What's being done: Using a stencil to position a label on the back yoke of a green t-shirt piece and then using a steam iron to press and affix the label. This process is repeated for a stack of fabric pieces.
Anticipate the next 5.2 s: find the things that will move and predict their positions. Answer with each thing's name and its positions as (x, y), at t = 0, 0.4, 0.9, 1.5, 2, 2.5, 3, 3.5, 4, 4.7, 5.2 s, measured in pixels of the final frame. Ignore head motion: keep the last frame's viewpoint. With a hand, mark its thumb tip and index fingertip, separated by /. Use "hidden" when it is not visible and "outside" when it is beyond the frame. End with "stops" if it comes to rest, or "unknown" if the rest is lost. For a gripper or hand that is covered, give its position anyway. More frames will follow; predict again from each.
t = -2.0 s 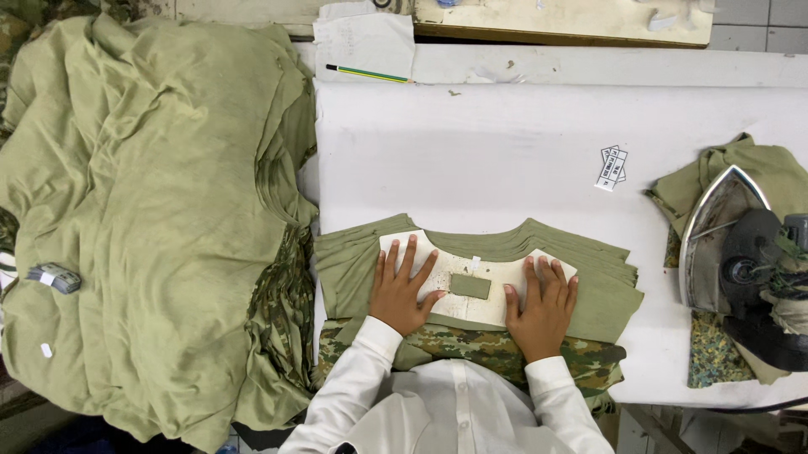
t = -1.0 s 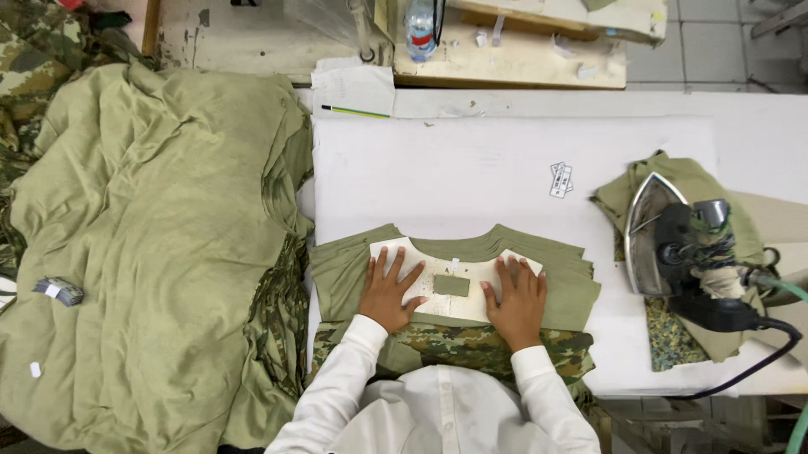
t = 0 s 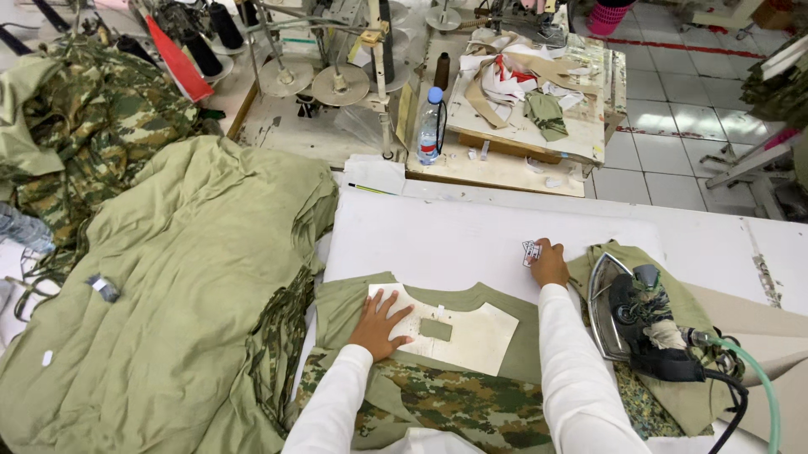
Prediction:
white cardboard neckline stencil: (438, 330) (438, 330) (438, 330) (438, 330) (438, 330) (438, 330) (438, 330) (438, 330) (438, 330) (422, 323) (377, 207)
steam iron with green hose: (643, 315) (643, 315) (643, 315) (643, 315) (643, 315) (639, 317) (508, 345) (470, 345) (457, 338) (478, 341) (647, 315)
small white printed label: (532, 252) (529, 253) (470, 302) (437, 328) stops
left hand: (413, 346)/(411, 315) (414, 348)/(411, 316) (415, 350)/(414, 318) (412, 351)/(421, 329) (414, 350)/(425, 332) (416, 348)/(429, 330) (414, 349)/(426, 332) (412, 347)/(423, 330) (408, 343)/(416, 315) (378, 325)/(368, 282) (403, 303)/(384, 304)
right hand: (531, 263)/(538, 251) (534, 261)/(536, 257) (469, 307)/(461, 302) (428, 334)/(440, 326) (445, 343)/(453, 328) (632, 294)/(672, 275) (499, 345)/(515, 323) (448, 324)/(474, 320) (440, 302)/(463, 312) (461, 306)/(496, 321) (651, 298)/(668, 294)

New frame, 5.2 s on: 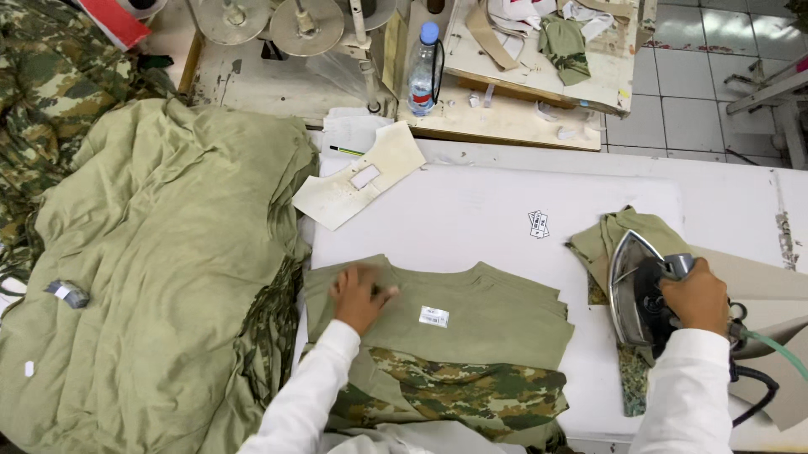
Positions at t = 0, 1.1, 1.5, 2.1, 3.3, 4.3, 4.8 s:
white cardboard neckline stencil: (364, 178) (364, 178) (364, 178) (364, 178) (376, 168) (437, 305) (438, 310)
green and camouflage t-shirt piece: hidden (436, 390) (427, 403) (438, 333) (439, 335) (437, 354) (437, 354)
left hand: (397, 295)/(377, 292) (377, 396)/(387, 374) (351, 398)/(351, 380) (389, 291)/(381, 253) (334, 189)/(315, 166) (398, 296)/(390, 266) (414, 317)/(410, 285)
right hand: (669, 289)/(689, 283) (516, 398)/(516, 392) outside/(506, 435) (491, 308)/(488, 301) (549, 334)/(563, 325) (467, 325)/(481, 311) (467, 321)/(482, 312)

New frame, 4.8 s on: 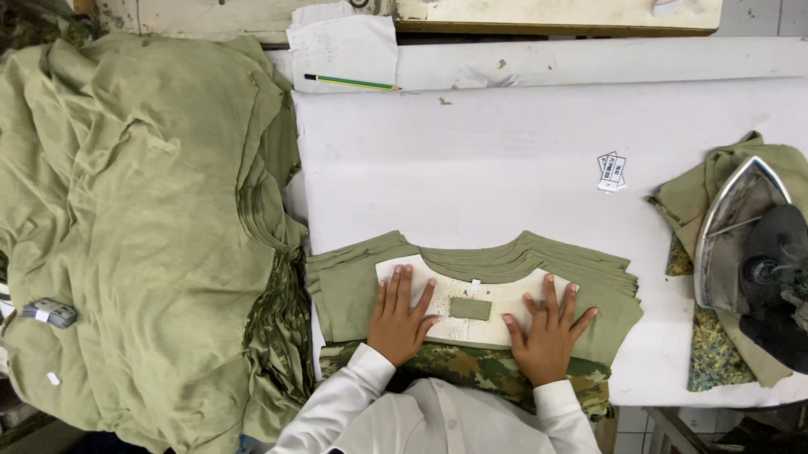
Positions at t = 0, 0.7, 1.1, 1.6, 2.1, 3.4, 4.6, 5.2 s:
white cardboard neckline stencil: (471, 309) (471, 305) (471, 306) (473, 305) (472, 306) (470, 288) stops
small white printed label: (611, 172) (611, 172) (611, 172) (611, 172) (611, 172) (611, 172) (618, 162) (472, 301)
left hand: (442, 324)/(434, 287) (439, 311)/(433, 273) (441, 311)/(434, 275) (441, 312)/(435, 276) (441, 313)/(436, 278) (445, 329)/(445, 295) (449, 341)/(446, 297) (442, 348)/(451, 315)
right hand: (507, 323)/(525, 304) (507, 317)/(522, 285) (513, 310)/(524, 288) (515, 296)/(528, 292) (512, 318)/(533, 294) (520, 328)/(540, 308) (613, 184)/(642, 182) (472, 326)/(465, 315)

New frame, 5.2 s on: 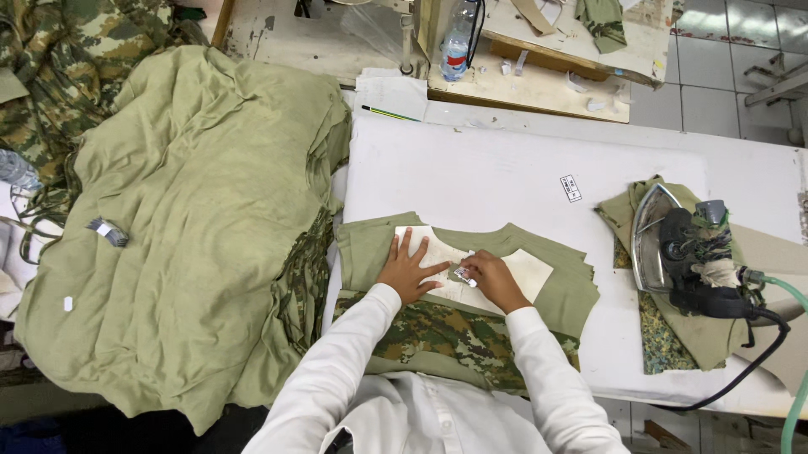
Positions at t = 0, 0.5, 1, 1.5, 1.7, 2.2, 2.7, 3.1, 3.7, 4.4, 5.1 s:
white cardboard neckline stencil: (465, 275) (465, 275) (465, 275) (465, 275) (465, 275) (465, 275) (465, 275) (465, 275) (452, 236) (415, 188) (415, 188)
steam iron with green hose: (692, 255) (692, 255) (691, 252) (555, 283) (515, 292) (503, 299) (484, 269) (484, 286) (559, 280) (689, 248) (689, 248)
green and camouflage t-shirt piece: (458, 311) (458, 311) (458, 311) (458, 311) (458, 311) (458, 311) (458, 311) (458, 311) (458, 311) (458, 311) (469, 291)
left hand: (443, 292)/(452, 266) (443, 292)/(456, 274) (446, 289)/(460, 271) (447, 289)/(461, 273) (445, 289)/(459, 273) (443, 287)/(457, 270) (440, 291)/(449, 264) (419, 271)/(399, 244) (410, 206)/(369, 183) (418, 309)/(422, 289) (480, 267)/(490, 253)
right hand: (467, 280)/(462, 271) (466, 284)/(473, 266) (689, 237)/(741, 219) (569, 283)/(578, 263) (528, 301)/(533, 275) (494, 290)/(520, 287) (476, 242)/(503, 248) (478, 267)/(502, 278) (556, 251)/(597, 255) (620, 212)/(651, 193) (534, 274)/(540, 270)

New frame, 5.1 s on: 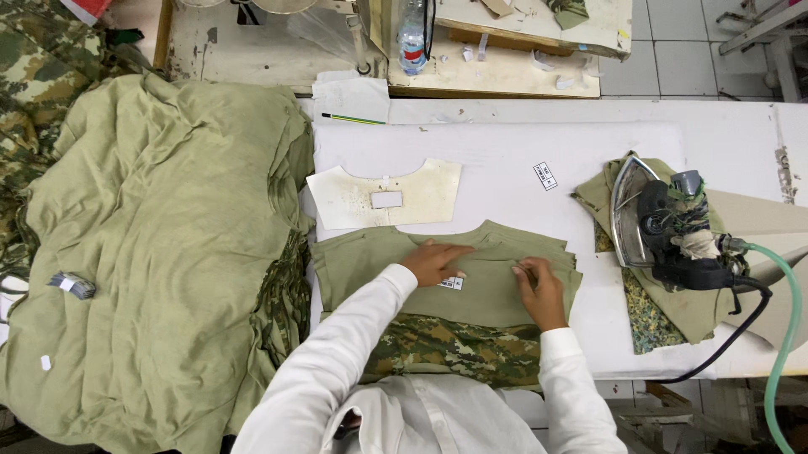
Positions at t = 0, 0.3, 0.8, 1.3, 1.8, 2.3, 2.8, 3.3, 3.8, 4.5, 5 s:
green and camouflage t-shirt piece: (452, 303) (447, 301) (447, 294) (453, 335) (453, 335) (453, 335) (453, 335) (453, 335) (453, 335) hidden hidden
green and camouflage t-shirt piece: hidden hidden hidden (447, 370) (454, 352) (475, 376) (461, 356) (467, 374) (461, 417) (450, 302) (438, 281)
left hand: (461, 275)/(470, 259) (407, 252)/(400, 244) (388, 225)/(398, 212) (411, 383)/(412, 353) (403, 310)/(400, 313) (458, 396)/(455, 347) (494, 397)/(500, 393) (413, 331)/(421, 308) (358, 412)/(364, 408) (394, 249)/(401, 225) (420, 256)/(424, 234)
right hand: (517, 275)/(523, 270) (523, 263)/(539, 241) (508, 254)/(517, 232) (488, 378)/(490, 374) (504, 331)/(504, 316) (505, 379)/(522, 375) (538, 294)/(540, 291) (517, 369)/(511, 347) (592, 413)/(573, 406) (508, 265)/(506, 259) (447, 278)/(441, 253)

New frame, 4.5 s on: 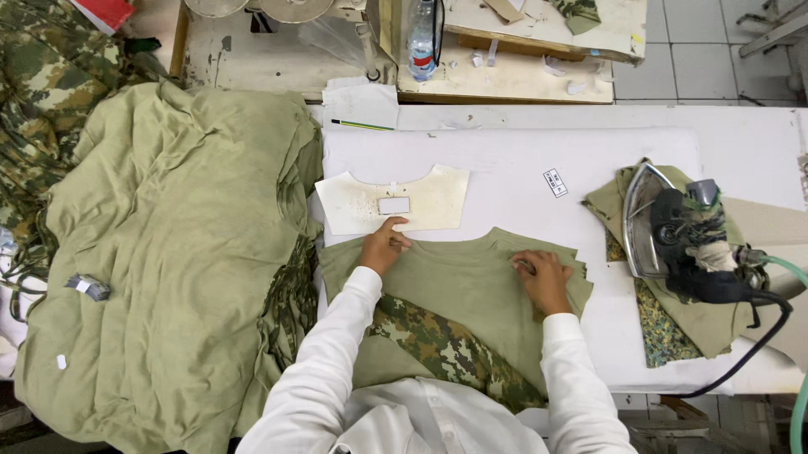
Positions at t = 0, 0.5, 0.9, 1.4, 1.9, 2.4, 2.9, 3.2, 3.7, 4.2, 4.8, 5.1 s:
white cardboard neckline stencil: (394, 204) (394, 204) (394, 204) (390, 202) (440, 288) (451, 287) stops
green and camouflage t-shirt piece: (457, 309) (445, 291) (449, 309) stops
left hand: (401, 254)/(409, 231) (426, 262)/(431, 240) (435, 278)/(434, 246) (431, 282)/(420, 246) (362, 254)/(366, 245) (391, 286)/(372, 251) (428, 291)/(418, 256) (428, 287)/(417, 254) (428, 284)/(419, 252) (431, 289)/(420, 254) (429, 292)/(418, 258) (431, 294)/(419, 261)
right hand: (517, 272)/(514, 266) (453, 285)/(447, 259) (494, 257)/(493, 232) (452, 192)/(449, 168) (510, 300)/(522, 289) (519, 285)/(510, 269) (485, 286)/(506, 261) (486, 278)/(507, 258) (489, 275)/(510, 259) (492, 278)/(509, 257) (489, 284)/(508, 261) (491, 285)/(509, 263)

